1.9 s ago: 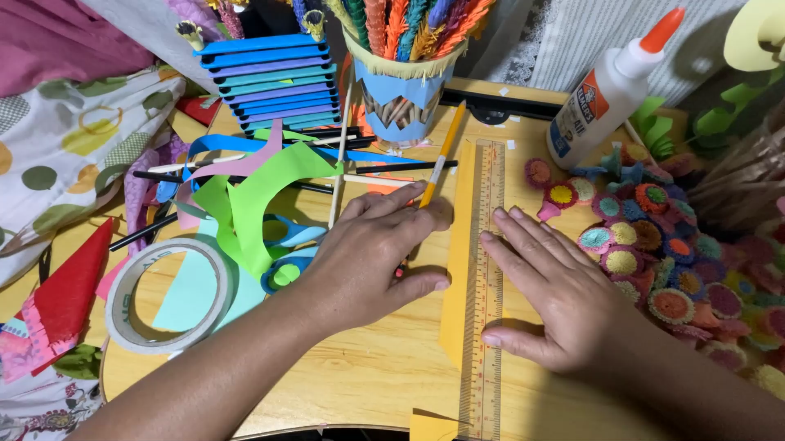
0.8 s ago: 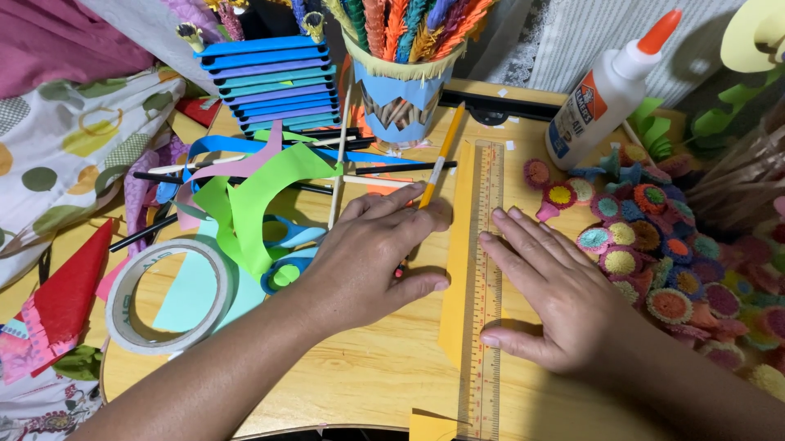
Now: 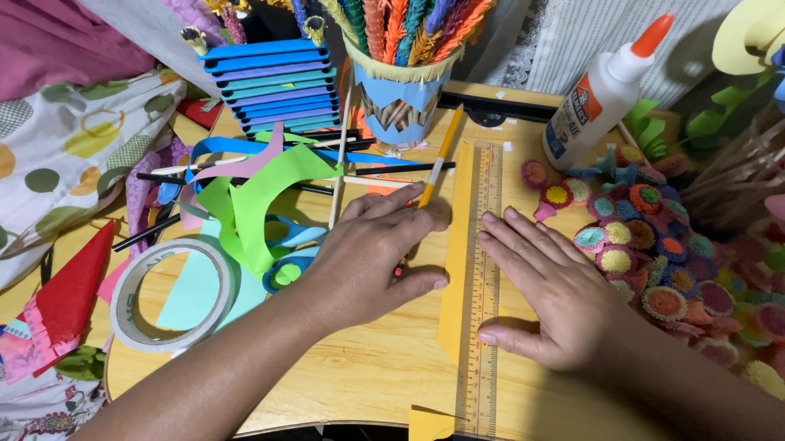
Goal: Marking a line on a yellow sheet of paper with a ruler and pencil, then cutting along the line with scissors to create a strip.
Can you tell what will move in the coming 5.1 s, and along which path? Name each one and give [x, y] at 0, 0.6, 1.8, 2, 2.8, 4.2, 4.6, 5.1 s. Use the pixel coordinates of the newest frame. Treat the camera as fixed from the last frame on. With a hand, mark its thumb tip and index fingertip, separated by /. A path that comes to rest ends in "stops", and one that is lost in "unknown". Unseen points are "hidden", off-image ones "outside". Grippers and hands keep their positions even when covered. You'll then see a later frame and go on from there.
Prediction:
yellow pencil: [429, 191] [447, 199] [426, 207] [419, 215] [416, 380] [410, 259] stops
clear plastic ruler: [481, 289] [483, 292] [483, 297] [484, 297] [483, 293] [516, 307] [518, 305] [524, 324]
yellow paper piece: [457, 269] [457, 269] [457, 269] [457, 269] [457, 269] [457, 269] [468, 265] [472, 260]
left hand: [441, 281]/[441, 228] [451, 262]/[456, 216] [478, 184]/[437, 212] [473, 187]/[428, 232] outside/[392, 422] [448, 301]/[446, 240] [465, 287]/[454, 223] [473, 304]/[473, 230]
right hand: [481, 336]/[482, 236] [480, 336]/[481, 237] [474, 329]/[476, 231] [472, 327]/[475, 232] [474, 326]/[478, 231] [486, 335]/[476, 259] [484, 330]/[476, 261] [482, 313]/[476, 262]

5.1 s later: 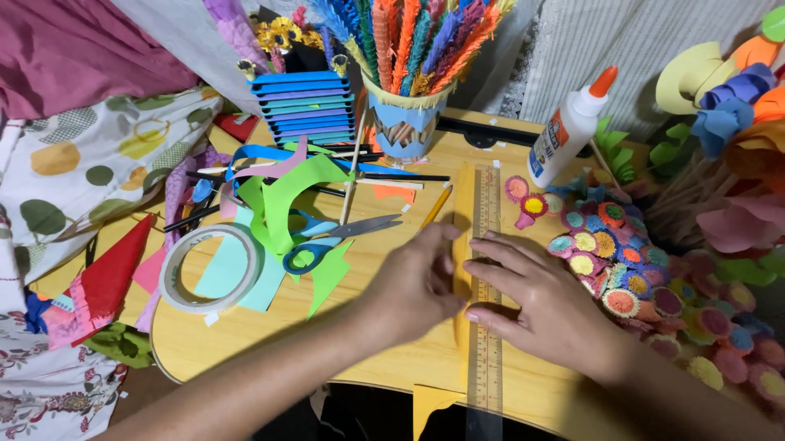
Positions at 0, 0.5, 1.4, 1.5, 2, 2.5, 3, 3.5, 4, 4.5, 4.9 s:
yellow paper piece: [461, 263] [468, 261] [482, 237] [482, 235] [487, 217] [526, 191] [559, 147] [534, 112] [534, 127] stops
blue-handled scissors: [331, 236] [331, 236] [335, 238] [335, 237] [351, 221] [421, 177] [463, 255] [459, 259] stops
large curved green paper scrap: [278, 197] [278, 197] [278, 197] [278, 197] [299, 178] [332, 165] [332, 195] stops
left hand: [461, 302]/[464, 239] [450, 280]/[437, 210] [291, 242]/[314, 241] [284, 241]/[304, 250] [308, 221]/[326, 216] [423, 223]/[410, 175] [472, 298]/[446, 276] [466, 309]/[452, 281] [450, 309]/[449, 279] [466, 307]/[452, 278] [463, 305]/[451, 281]
right hand: [470, 312]/[467, 267] [488, 283]/[482, 247] [485, 287]/[488, 229] [487, 286]/[490, 228] [495, 279]/[490, 238] [516, 257]/[535, 207] [539, 222]/[569, 165] [516, 206]/[547, 136] [517, 211]/[550, 141] stops

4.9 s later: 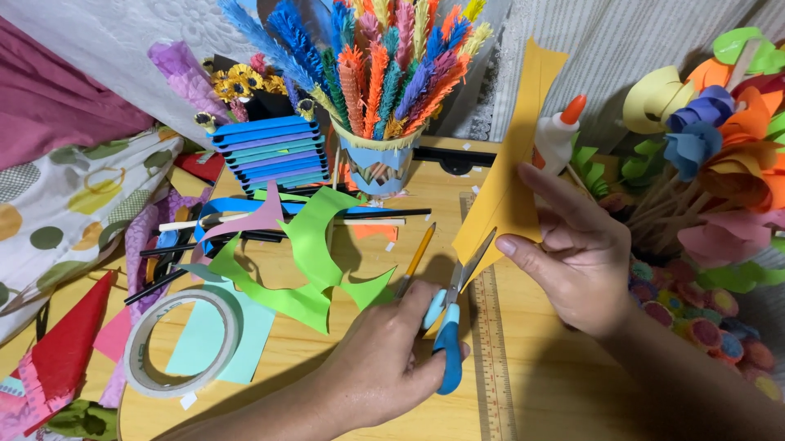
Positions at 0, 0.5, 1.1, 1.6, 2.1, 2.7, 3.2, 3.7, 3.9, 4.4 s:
yellow paper piece: [510, 165] [513, 162] [514, 161] [485, 180] [488, 178] [495, 200] [489, 203] [491, 198] [491, 198] [493, 207]
blue-handled scissors: [449, 301] [452, 305] [452, 305] [448, 310] [449, 310] [448, 314] [444, 322] [447, 317] [447, 317] [444, 327]
left hand: [459, 346]/[443, 321] [462, 349]/[451, 326] [451, 350]/[454, 329] [464, 352]/[446, 320] [447, 349]/[451, 321] [455, 352]/[436, 341] [437, 356]/[432, 339] [443, 352]/[426, 342] [444, 352]/[424, 346] [435, 355]/[420, 346]
right hand: [500, 243]/[526, 174] [501, 243]/[527, 172] [502, 242]/[529, 173] [487, 266]/[496, 194] [487, 264]/[500, 192] [506, 242]/[510, 188] [490, 264]/[495, 187] [492, 261]/[499, 185] stops

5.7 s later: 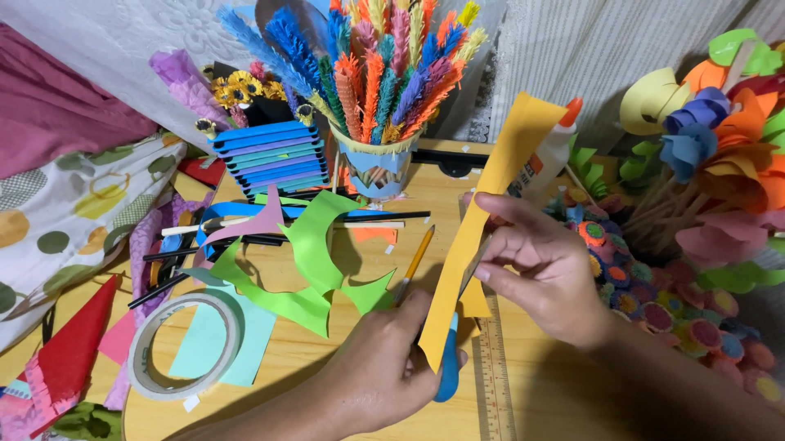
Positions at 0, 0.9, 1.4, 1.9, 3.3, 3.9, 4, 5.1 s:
yellow paper piece: [478, 218] [485, 219] [467, 241] [469, 241] [468, 266] [469, 263] [470, 261] [457, 276]
left hand: [458, 351]/[461, 305] [456, 352]/[449, 334] [455, 351]/[453, 323] [459, 347]/[446, 331] [454, 360]/[443, 337] [454, 363]/[441, 347] [444, 361]/[447, 345] [451, 365]/[447, 340]
right hand: [478, 271]/[482, 202] [483, 258]/[492, 196] [471, 273]/[475, 214] [469, 273]/[475, 216] [503, 228]/[508, 202] [504, 226]/[506, 198] [505, 224]/[509, 195] [496, 235]/[502, 201]

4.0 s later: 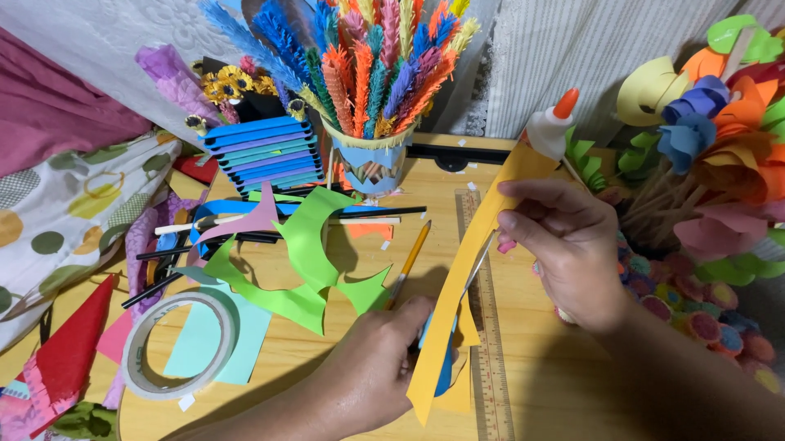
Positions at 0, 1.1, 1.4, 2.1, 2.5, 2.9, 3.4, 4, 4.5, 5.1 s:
yellow paper piece: [466, 257] [453, 273] [440, 286] [414, 320] [414, 320] [409, 320] [392, 333] [390, 334] [388, 341] [389, 346]
blue-handled scissors: [445, 331] [441, 329] [433, 329] [406, 312] [405, 312] [400, 313] stops
left hand: [441, 359]/[443, 343] [448, 363]/[443, 337] [426, 369]/[436, 341] [423, 351]/[431, 313] [420, 347]/[431, 314] [414, 342]/[436, 304] [407, 343]/[423, 308] [404, 338]/[425, 304] [409, 343]/[424, 307] [411, 344]/[429, 309]
right hand: [501, 219]/[505, 190] [492, 231]/[498, 196] [506, 217]/[511, 193] [483, 246]/[480, 225] [485, 244]/[484, 222] [486, 242]/[485, 214] [470, 260]/[462, 228] [472, 262]/[464, 231] [464, 268]/[454, 239] [463, 277]/[452, 247]

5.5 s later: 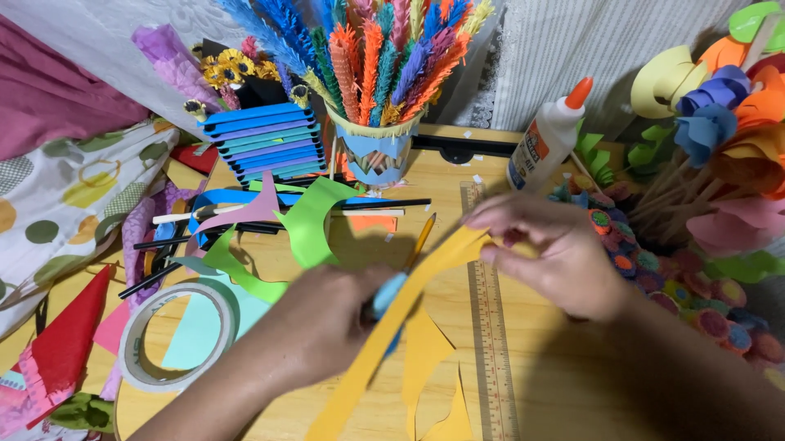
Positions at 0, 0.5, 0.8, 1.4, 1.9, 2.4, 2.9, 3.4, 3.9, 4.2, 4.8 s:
yellow paper piece: [385, 331] [424, 263] [435, 253] [440, 250] [448, 226] [440, 271] [403, 313] [480, 263] [500, 282] stops
blue-handled scissors: [395, 292] [354, 229] [354, 224] [355, 221] [332, 204] [353, 231] [397, 272] [372, 235] [395, 270] stops
left hand: [391, 318]/[398, 312] [337, 263]/[335, 219] [335, 259]/[354, 231] [348, 252]/[360, 231] [343, 249]/[344, 220] [352, 277]/[358, 245] [378, 308]/[401, 277] [365, 286]/[377, 243] [369, 316]/[388, 291] [370, 314]/[383, 301] [366, 312]/[385, 305]
right hand: [480, 254]/[469, 228] [504, 211]/[515, 196] [509, 206]/[525, 175] [536, 209]/[539, 178] [555, 190]/[555, 176] [516, 225]/[517, 241] [436, 322]/[420, 318] [468, 262]/[443, 241] stops

